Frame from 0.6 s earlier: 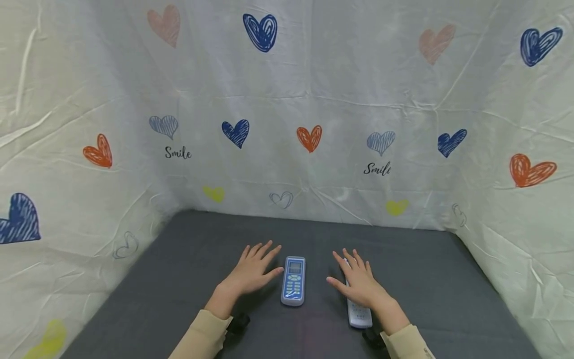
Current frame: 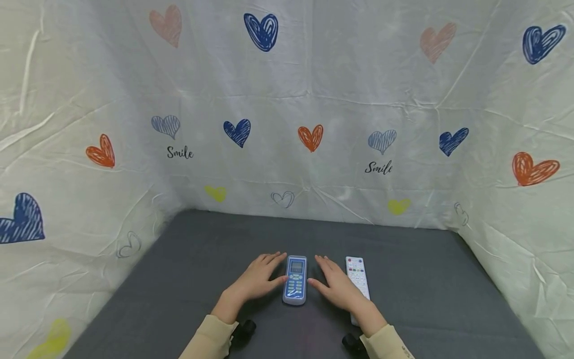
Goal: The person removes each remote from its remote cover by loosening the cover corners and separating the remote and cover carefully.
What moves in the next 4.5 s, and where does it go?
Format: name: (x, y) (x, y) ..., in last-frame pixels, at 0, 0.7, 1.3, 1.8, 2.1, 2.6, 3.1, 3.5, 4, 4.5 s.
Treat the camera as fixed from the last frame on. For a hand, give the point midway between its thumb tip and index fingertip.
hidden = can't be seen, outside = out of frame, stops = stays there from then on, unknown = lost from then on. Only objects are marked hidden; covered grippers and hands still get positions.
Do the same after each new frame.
blue and white remote: (295, 279) (295, 279) (295, 280) (296, 279) (295, 278) (296, 274) (297, 269) (297, 265) stops
translucent silicone remote cover: (295, 280) (295, 280) (295, 281) (296, 281) (295, 279) (296, 275) (297, 270) (297, 266) stops
right hand: (294, 265) (288, 268) (286, 273) (286, 275) (286, 273) (288, 269) (288, 264) (288, 260) stops

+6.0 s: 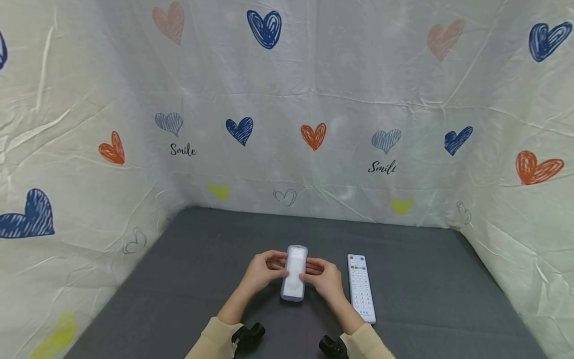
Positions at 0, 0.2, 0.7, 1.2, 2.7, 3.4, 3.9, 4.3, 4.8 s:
left hand: (271, 260) (271, 262) (272, 267) (271, 268) (273, 256) (274, 253) (276, 251) stops
right hand: (286, 264) (285, 266) (285, 270) (285, 271) (285, 271) (286, 267) (292, 256) (290, 252) (289, 248)

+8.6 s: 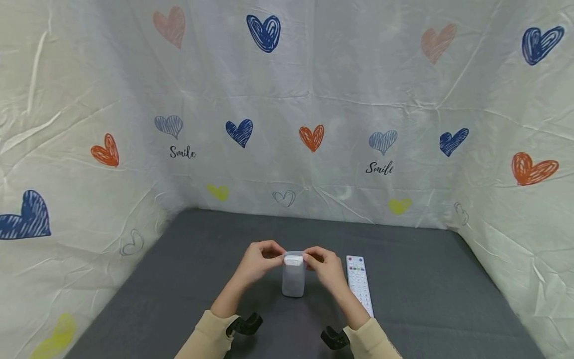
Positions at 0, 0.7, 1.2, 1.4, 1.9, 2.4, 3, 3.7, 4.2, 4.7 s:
translucent silicone remote cover: (293, 276) (293, 278) (293, 281) (293, 282) (293, 283) (293, 285) stops
left hand: (270, 253) (268, 255) (268, 260) (268, 262) (267, 265) (267, 267) (267, 269) (267, 272) (267, 274) (266, 278)
right hand: (286, 251) (285, 254) (286, 258) (286, 260) (286, 263) (287, 266) (287, 268) (287, 271) stops

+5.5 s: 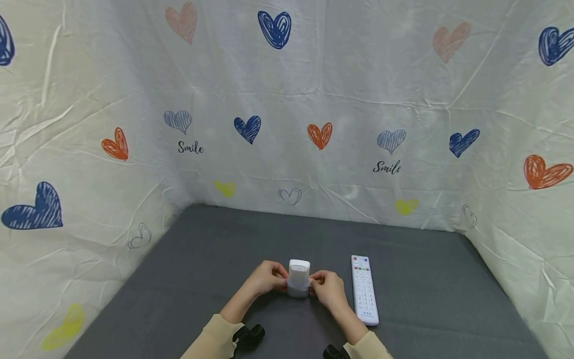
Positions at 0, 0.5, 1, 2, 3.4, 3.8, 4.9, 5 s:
translucent silicone remote cover: (298, 289) (298, 289) (298, 288) (297, 288) (298, 287) (298, 284) (289, 277) (288, 276)
left hand: (272, 278) (271, 279) (271, 277) (271, 277) (271, 275) (273, 273) (270, 264) (269, 265)
right hand: (293, 277) (292, 277) (292, 276) (292, 271) (286, 258) stops

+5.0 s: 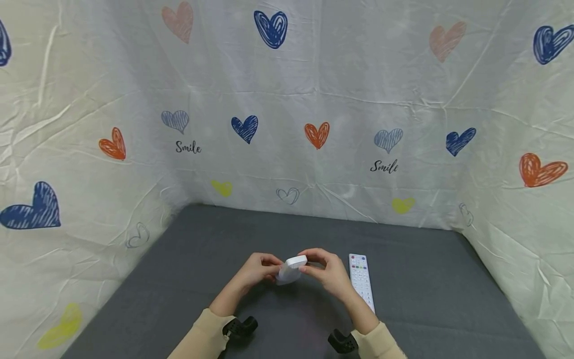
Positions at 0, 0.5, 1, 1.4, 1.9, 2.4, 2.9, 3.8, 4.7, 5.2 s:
translucent silicone remote cover: (286, 275) (283, 269) (281, 265) (280, 264) (280, 262) (277, 262) (276, 264) (274, 262) (275, 260) (279, 256)
left hand: (266, 264) (264, 260) (260, 259) (260, 258) (261, 258) (262, 256) (260, 255) (255, 251) (256, 249) (260, 249)
right hand: (283, 258) (285, 259) (284, 264) (287, 263) (285, 267) (281, 273) (279, 276) (279, 273) (284, 273) (287, 268)

